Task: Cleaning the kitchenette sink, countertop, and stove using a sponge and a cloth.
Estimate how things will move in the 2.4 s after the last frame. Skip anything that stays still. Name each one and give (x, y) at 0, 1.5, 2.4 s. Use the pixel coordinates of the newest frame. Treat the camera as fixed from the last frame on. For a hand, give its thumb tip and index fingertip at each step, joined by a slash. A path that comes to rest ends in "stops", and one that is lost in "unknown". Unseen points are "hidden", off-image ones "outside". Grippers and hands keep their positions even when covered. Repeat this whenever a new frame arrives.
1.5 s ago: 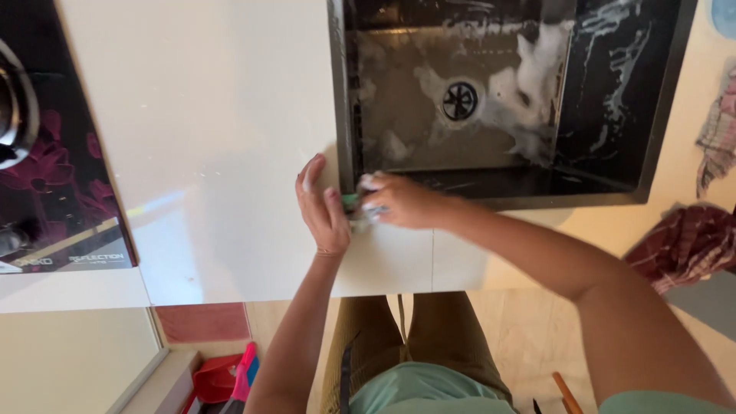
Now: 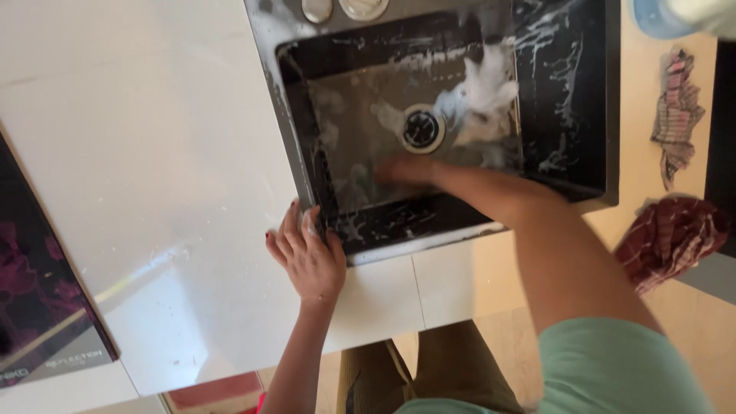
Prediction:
green sponge: (361, 175) outside outside
left hand: (327, 233)/(314, 208) (292, 47)/outside (276, 51)/outside
right hand: (388, 166)/(382, 165) outside outside

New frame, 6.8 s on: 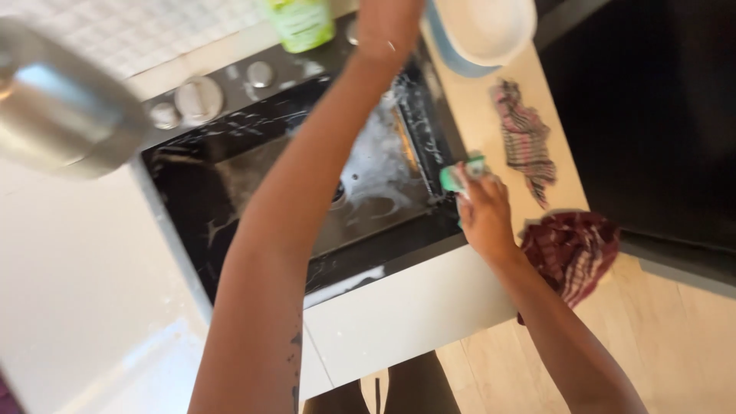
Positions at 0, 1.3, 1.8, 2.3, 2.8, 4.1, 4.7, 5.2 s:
green sponge: (460, 175) (359, 213) (319, 187) (244, 244) (267, 216) hidden hidden hidden
steel faucet spray head: (67, 109) (67, 109) (67, 109) (67, 109) (67, 109) (67, 109) (74, 74) (192, 63)
right hand: (461, 198)/(459, 166) (369, 196)/(354, 190) (321, 182)/(290, 184) (244, 239)/(247, 227) (275, 226)/(270, 219) (365, 184)/(363, 169) (396, 131)/(392, 120) (401, 122)/(408, 112)

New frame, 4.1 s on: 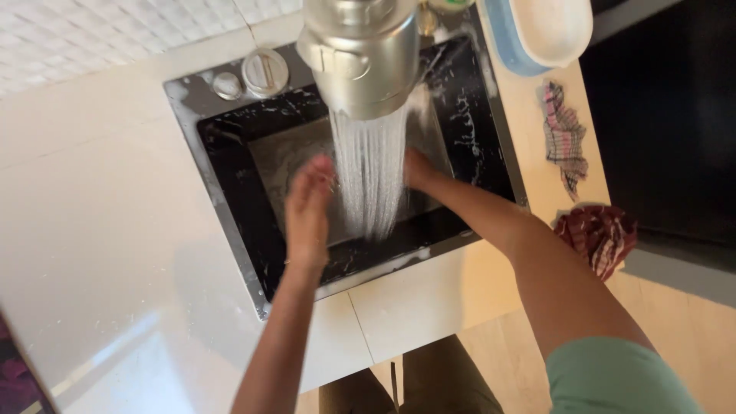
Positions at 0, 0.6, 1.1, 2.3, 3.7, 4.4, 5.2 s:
green sponge: hidden hidden hidden hidden (303, 108) (342, 63) (253, 112)
steel faucet spray head: (362, 60) (299, 16) (375, 18) (364, 36) (364, 36) hidden hidden
left hand: (326, 178)/(331, 161) (354, 3)/outside outside (354, 195)/(350, 174) (354, 216)/(339, 202) (359, 224)/(350, 222) (350, 228)/(342, 227)
right hand: (387, 153)/(383, 137) (413, 102)/(408, 91) (415, 93)/(421, 84) (415, 48)/(410, 44) (322, 119)/(321, 103) (330, 71)/(348, 57) (271, 124)/(252, 103)

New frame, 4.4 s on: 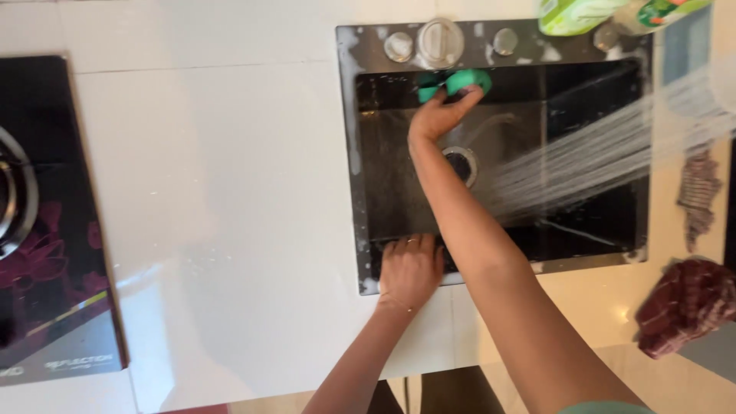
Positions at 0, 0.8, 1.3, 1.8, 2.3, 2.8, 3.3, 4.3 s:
green sponge: (455, 84) (349, 107) (432, 200) (499, 195) (378, 106) (364, 120) (392, 214) (384, 195)
left hand: (437, 250)/(427, 245) (427, 252)/(418, 248) (428, 211)/(429, 199) (470, 183)/(478, 184) (423, 252)/(411, 227) (419, 257)/(409, 233) (437, 260)/(431, 239) (480, 273)/(473, 247)
right hand: (441, 88)/(465, 80) (362, 122)/(352, 98) (435, 196)/(429, 190) (519, 182)/(492, 180) (380, 111)/(386, 107) (366, 130)/(367, 117) (398, 205)/(391, 197) (388, 206)/(384, 198)

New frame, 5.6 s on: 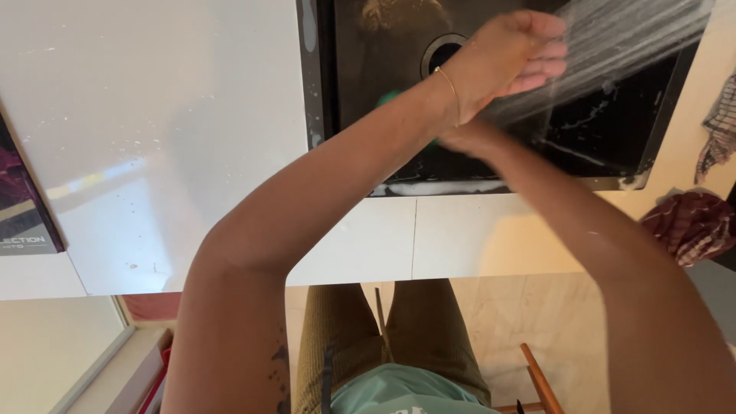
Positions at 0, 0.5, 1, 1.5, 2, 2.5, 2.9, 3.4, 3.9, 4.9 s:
green sponge: (393, 103) (445, 144) (453, 162) (407, 187) (466, 119) (483, 169) (470, 67) (541, 156) (576, 87) (522, 98)
left hand: (546, 39)/(562, 32) (546, 51)/(562, 36) (525, 65)/(540, 49) (537, 99)/(554, 85) (470, 91)/(471, 73) (471, 112)/(480, 90) (461, 59)/(459, 44) (487, 73)/(491, 74) (488, 72)/(503, 71) (450, 44)/(455, 41)
right hand: (417, 122)/(414, 111) (449, 140)/(436, 141) (467, 154)/(453, 150) (420, 186)/(421, 175) (464, 101)/(460, 101) (494, 169)/(491, 158) (496, 66)/(479, 56) (561, 166)/(551, 154) (595, 96)/(586, 71) (522, 75)/(516, 60)

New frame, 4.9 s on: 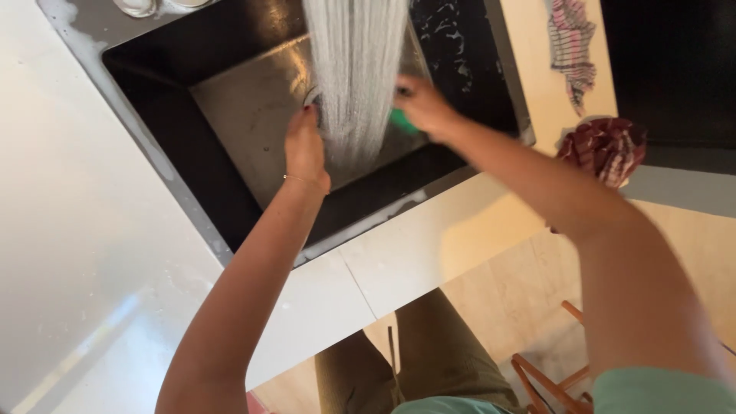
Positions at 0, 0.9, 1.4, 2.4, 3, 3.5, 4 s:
green sponge: (401, 117) (438, 38) (440, 20) (383, 106) outside outside (383, 112)
left hand: (314, 107)/(322, 101) (353, 97)/(362, 98) (360, 105)/(369, 103) (340, 87)/(349, 78) (361, 100)/(370, 99) (351, 111)/(362, 107) (343, 130)/(347, 118)
right hand: (389, 101)/(381, 92) (449, 76)/(450, 69) (439, 52)/(436, 37) (395, 78)/(368, 86) outside outside (397, 86)/(376, 97)

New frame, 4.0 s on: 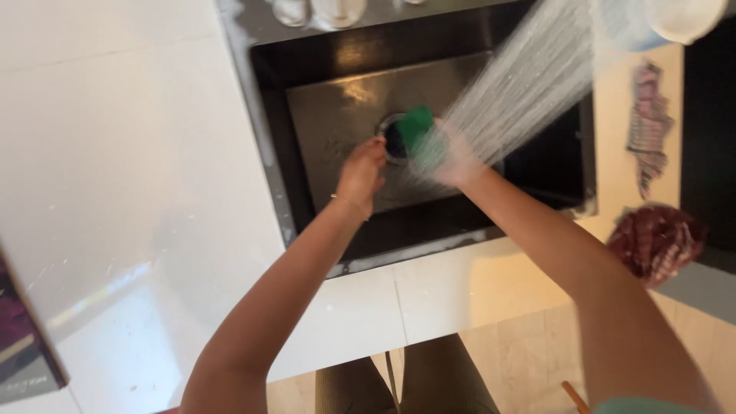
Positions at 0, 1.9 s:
green sponge: (419, 136) (207, 139)
left hand: (380, 145)/(384, 136) (269, 313)/(255, 286)
right hand: (437, 114)/(415, 122) (224, 125)/(214, 128)

